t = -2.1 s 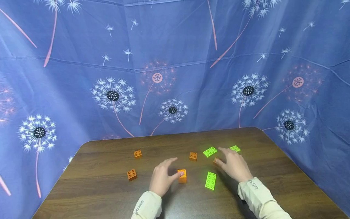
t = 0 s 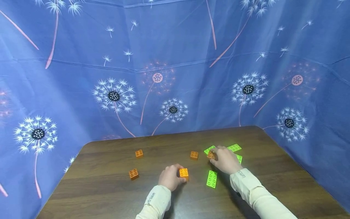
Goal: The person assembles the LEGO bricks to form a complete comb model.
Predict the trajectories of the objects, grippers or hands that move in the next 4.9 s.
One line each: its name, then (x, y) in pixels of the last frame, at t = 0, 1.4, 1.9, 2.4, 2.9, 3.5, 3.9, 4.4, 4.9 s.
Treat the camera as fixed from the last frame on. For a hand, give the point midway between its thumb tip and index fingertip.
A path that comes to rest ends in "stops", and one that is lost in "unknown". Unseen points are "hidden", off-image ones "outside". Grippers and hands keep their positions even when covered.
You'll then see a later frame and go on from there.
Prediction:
orange square brick: (211, 156) (184, 170) (183, 171) (183, 171) (184, 172) (184, 175) stops
lime green rectangular plate: (212, 179) (212, 179) (212, 179) hidden hidden (211, 181) (211, 181) (210, 181) (200, 169)
right hand: (214, 157) (187, 172) (188, 174) (187, 174) (188, 177) (216, 180) (213, 185) (211, 184) (201, 171)

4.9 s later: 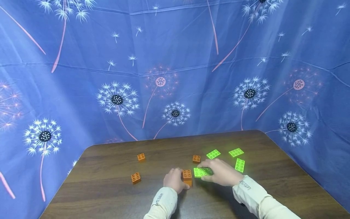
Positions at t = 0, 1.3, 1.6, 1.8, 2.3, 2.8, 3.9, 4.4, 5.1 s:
lime green rectangular plate: (202, 172) (191, 172) stops
right hand: (203, 175) (191, 176) (191, 176) (191, 177) (191, 177) (191, 176) (205, 171) (203, 159) (201, 159)

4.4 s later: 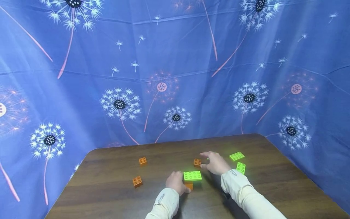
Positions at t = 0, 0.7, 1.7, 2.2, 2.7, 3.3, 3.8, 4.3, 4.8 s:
orange square brick: (197, 162) (197, 162) (198, 162) (198, 156) (196, 154) (192, 160) (191, 166) (189, 170) (188, 172)
right hand: (204, 162) (202, 162) (200, 166) (200, 161) (198, 157) (193, 163) (192, 170) (190, 174) (189, 176)

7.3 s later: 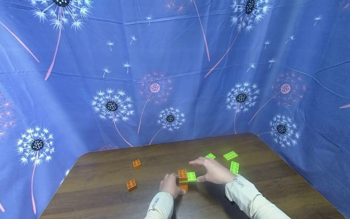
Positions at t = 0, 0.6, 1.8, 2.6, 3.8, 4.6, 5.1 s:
lime green rectangular plate: (234, 168) hidden (234, 169) (232, 172) (221, 168) (212, 165) (201, 165)
right hand: (197, 174) (216, 168) (239, 167) (236, 175) (223, 171) (212, 167) (202, 167)

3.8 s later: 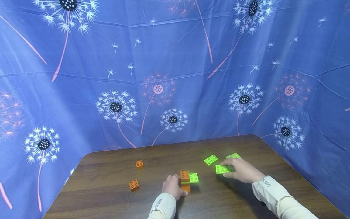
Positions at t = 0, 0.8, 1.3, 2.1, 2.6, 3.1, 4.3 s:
lime green rectangular plate: (224, 169) (214, 166) (204, 166) (192, 171) (189, 172) stops
right hand: (226, 173) (215, 169) (204, 168) (193, 173) (190, 175) (190, 176) (187, 179)

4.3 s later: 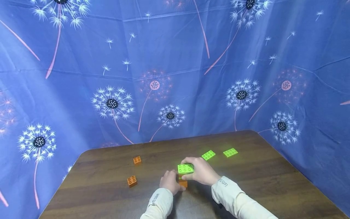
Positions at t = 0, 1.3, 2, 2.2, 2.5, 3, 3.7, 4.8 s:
left hand: (185, 185) (185, 184) (178, 185) (176, 182) (170, 177) (157, 173) (141, 173) (136, 185)

